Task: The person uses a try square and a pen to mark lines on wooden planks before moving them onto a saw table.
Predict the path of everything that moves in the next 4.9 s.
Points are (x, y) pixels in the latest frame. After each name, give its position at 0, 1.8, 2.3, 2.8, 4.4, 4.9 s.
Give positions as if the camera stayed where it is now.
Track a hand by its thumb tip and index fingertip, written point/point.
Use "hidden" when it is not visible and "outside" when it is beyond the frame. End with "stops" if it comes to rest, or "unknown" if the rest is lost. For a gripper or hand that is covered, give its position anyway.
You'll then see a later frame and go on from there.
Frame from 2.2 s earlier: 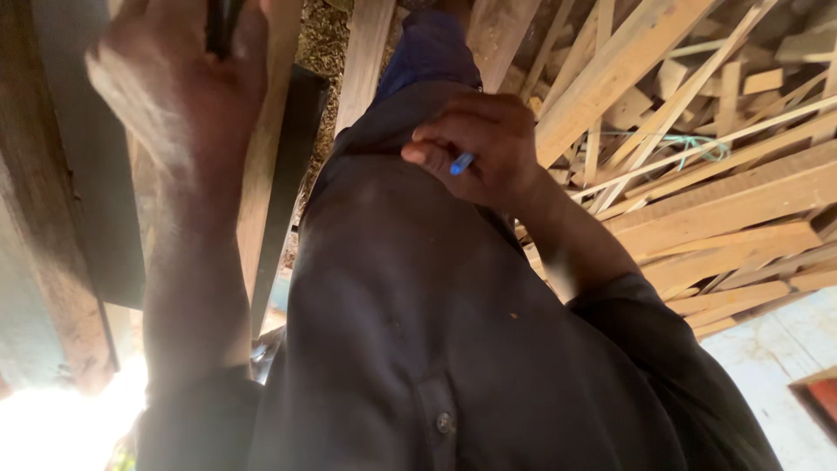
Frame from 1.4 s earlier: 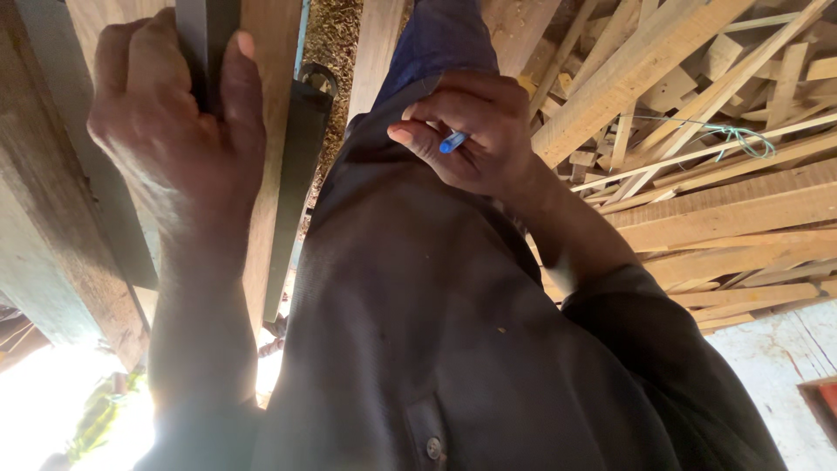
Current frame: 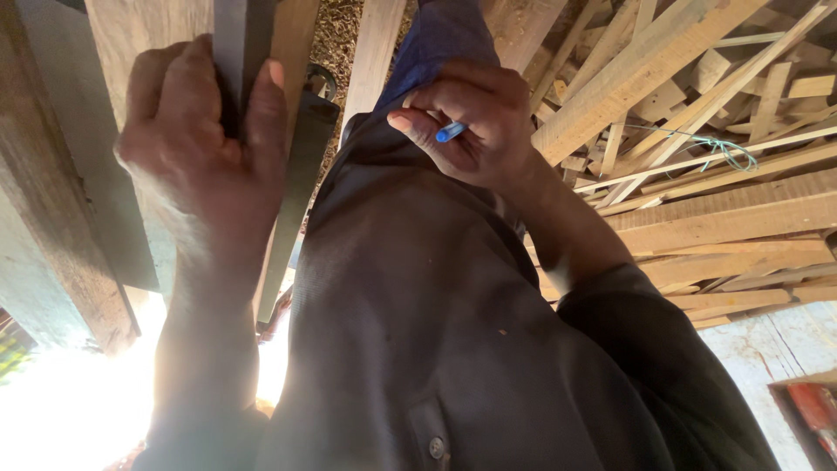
metal try square: (243, 46) (238, 39) (240, 19) (246, 14) outside outside
blue pen: (450, 132) hidden outside hidden outside outside
thick knotted wooden plank: (150, 33) (150, 33) (150, 33) (150, 33) (247, 111) (263, 106)
left hand: (266, 78)/(224, 55) (258, 78)/(214, 62) (256, 81)/(214, 55) (259, 76)/(214, 57) (1, 285)/outside (102, 44)/(118, 31)

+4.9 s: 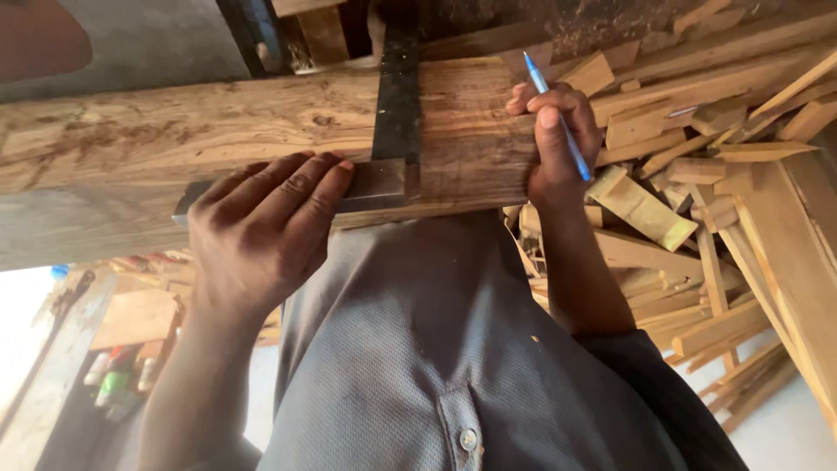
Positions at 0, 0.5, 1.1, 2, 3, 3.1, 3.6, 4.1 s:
metal try square: (395, 150) (303, 103) (413, 120) (434, 107) (435, 105) stops
blue pen: (557, 116) (461, 76) (571, 32) (558, 13) (550, 13) outside (480, 18) (495, 40)
left hand: (330, 162)/(347, 164) (241, 140)/(241, 115) (362, 173)/(374, 153) (390, 163)/(421, 127) stops
right hand: (545, 110)/(533, 105) (406, 83)/(436, 65) (517, 19)/(534, 15) (509, 5)/outside outside outside (456, 33)/(464, 52) (468, 46)/(462, 63)

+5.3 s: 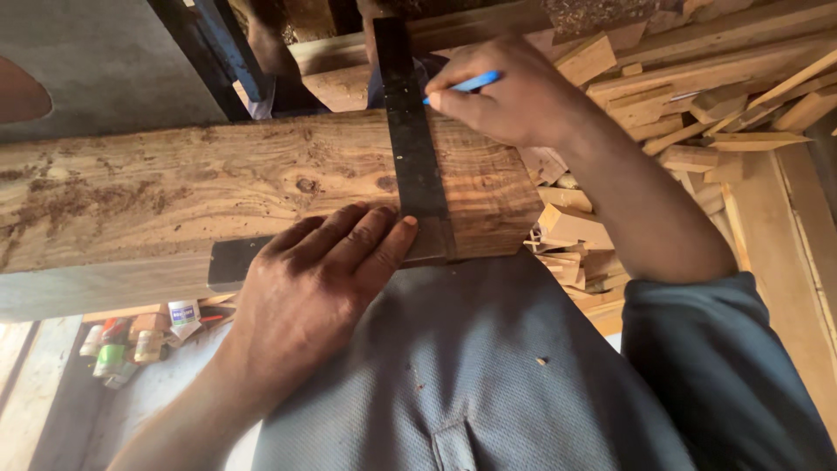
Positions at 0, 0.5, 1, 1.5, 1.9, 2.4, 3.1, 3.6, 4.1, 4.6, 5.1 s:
metal try square: (420, 191) (419, 189) (225, 232) outside outside outside outside outside outside outside outside
blue pen: (464, 86) (636, 136) (621, 125) (413, 287) (76, 347) (139, 221) (53, 162) outside outside outside outside
thick knotted wooden plank: (242, 190) (242, 190) (242, 190) (242, 190) (242, 190) outside outside outside outside outside outside
left hand: (369, 263)/(403, 217) (366, 256)/(396, 221) (196, 291)/(177, 271) (34, 413)/outside outside outside outside outside outside outside outside
right hand: (433, 100)/(431, 94) (572, 186)/(546, 190) (590, 111)/(572, 90) (373, 279)/(376, 241) (69, 337)/(31, 314) (202, 228)/(68, 199) (122, 166)/outside outside outside (46, 208)/outside (42, 226)/outside

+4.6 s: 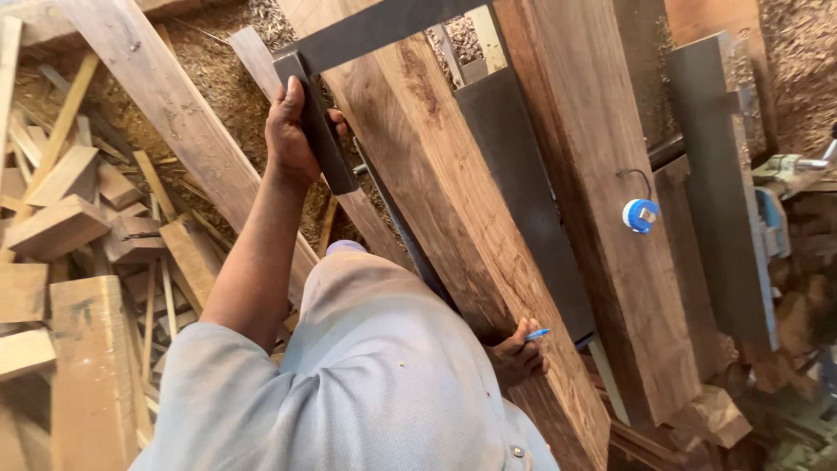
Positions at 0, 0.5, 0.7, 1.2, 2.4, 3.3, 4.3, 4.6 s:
metal try square: (343, 42) (331, 31) (351, 29) (335, 31) (263, 111) (270, 132) (347, 185) (330, 136)
blue pen: (535, 335) (533, 336) (555, 310) (532, 291) (504, 326) (506, 335) (504, 323) (506, 324)
thick knotted wooden plank: (445, 190) (439, 183) (436, 164) (417, 171) (399, 186) (395, 197) (418, 194) (422, 184)
left hand: (287, 77)/(306, 81) (264, 63)/(295, 62) (288, 55)/(310, 53) (283, 60)/(297, 62) (253, 133)/(296, 123) (261, 152)/(298, 162) (304, 216)/(323, 217) (283, 166)/(308, 173)
right hand: (484, 327)/(541, 319) (479, 328)/(532, 323) (485, 344)/(539, 314) (485, 338)/(525, 287) (460, 336)/(498, 308) (464, 337)/(496, 318) (462, 331)/(498, 307) (471, 325)/(506, 304)

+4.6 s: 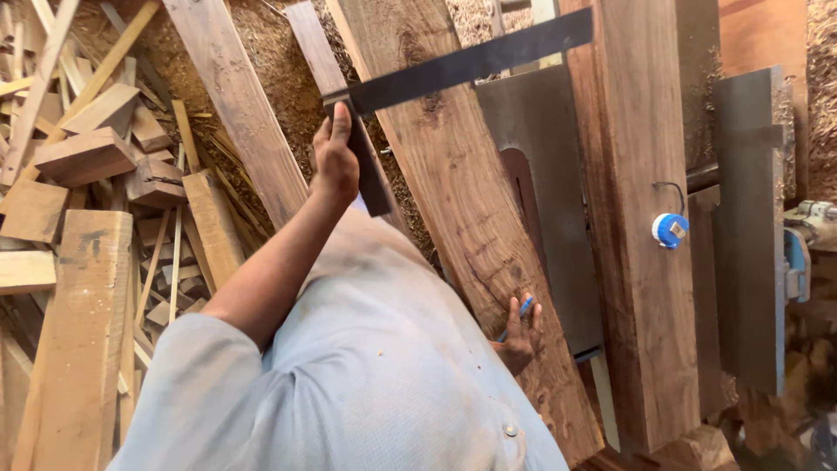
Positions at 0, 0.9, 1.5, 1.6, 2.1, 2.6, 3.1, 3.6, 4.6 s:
metal try square: (386, 90) (353, 46) (345, 24) (352, 29) (367, 17) (371, 16) stops
blue pen: (519, 313) (402, 135) (397, 127) (400, 129) (400, 127) (400, 126) (400, 119) (432, 27) outside
thick knotted wooden plank: (451, 170) (473, 131) stops
left hand: (336, 109)/(355, 124) (346, 31)/(361, 52) (333, 1)/(350, 25) (346, 26)/(339, 44) (367, 89)/(373, 85) (362, 95)/(361, 97) stops
right hand: (482, 310)/(523, 293) (404, 154)/(400, 102) (362, 131)/(385, 114) (364, 134)/(389, 117) (360, 135)/(389, 117) (361, 133)/(390, 117) (365, 126)/(394, 109) (408, 21)/(417, 24) outside

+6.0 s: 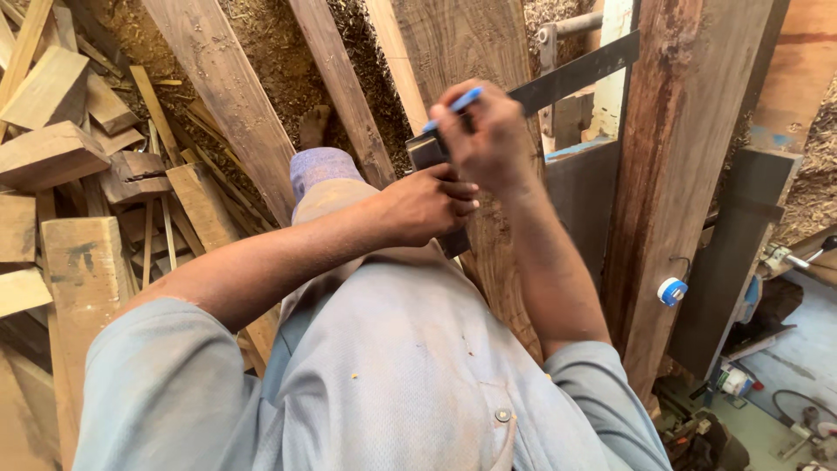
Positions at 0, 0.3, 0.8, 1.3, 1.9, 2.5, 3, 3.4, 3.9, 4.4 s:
metal try square: (513, 105) (465, 131) (465, 133) (461, 131) (444, 76) stops
blue pen: (452, 109) (602, 50) (517, 200) (488, 239) (481, 191) stops
left hand: (441, 222)/(457, 219) (441, 227)/(447, 226) (438, 225)/(447, 227) (451, 225)/(464, 216) (434, 178)/(445, 176) (424, 178)/(433, 178) stops
right hand: (441, 109)/(449, 109) (592, 39)/(595, 47) (499, 198)/(501, 197) (442, 252)/(475, 241) (425, 208)/(462, 202) stops

